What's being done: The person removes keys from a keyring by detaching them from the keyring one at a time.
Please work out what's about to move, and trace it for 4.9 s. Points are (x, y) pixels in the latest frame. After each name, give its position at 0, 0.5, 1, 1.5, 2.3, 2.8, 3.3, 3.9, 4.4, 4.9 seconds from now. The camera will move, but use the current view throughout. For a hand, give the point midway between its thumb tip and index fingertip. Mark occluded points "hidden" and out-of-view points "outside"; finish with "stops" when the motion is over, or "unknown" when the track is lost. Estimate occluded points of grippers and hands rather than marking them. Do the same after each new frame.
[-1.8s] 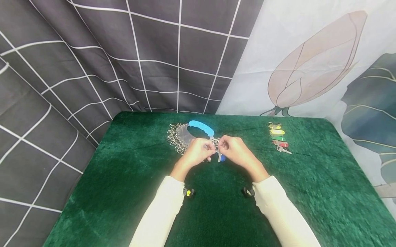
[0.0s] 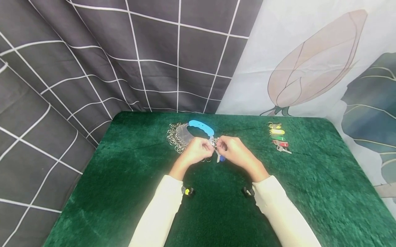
key with blue tag: (220, 157) (220, 158) (220, 156) (220, 157) (220, 157) (219, 156) (217, 156) (225, 154) (233, 146) (253, 146)
left hand: (214, 152) (216, 151) (215, 152) (215, 150) (215, 150) (214, 151) (213, 151) (217, 152) (219, 160) (218, 161)
right hand: (221, 148) (220, 148) (221, 147) (220, 147) (220, 147) (221, 146) (220, 149) (228, 145) (240, 142) (260, 142)

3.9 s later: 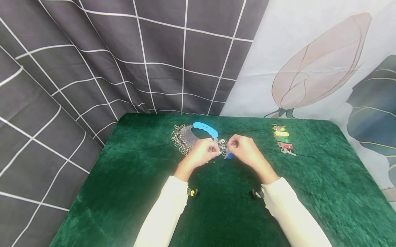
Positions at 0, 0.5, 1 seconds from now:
key with blue tag: (229, 155) (237, 148) (257, 147)
left hand: (222, 153) (223, 161) (222, 162)
right hand: (232, 146) (244, 144) (264, 143)

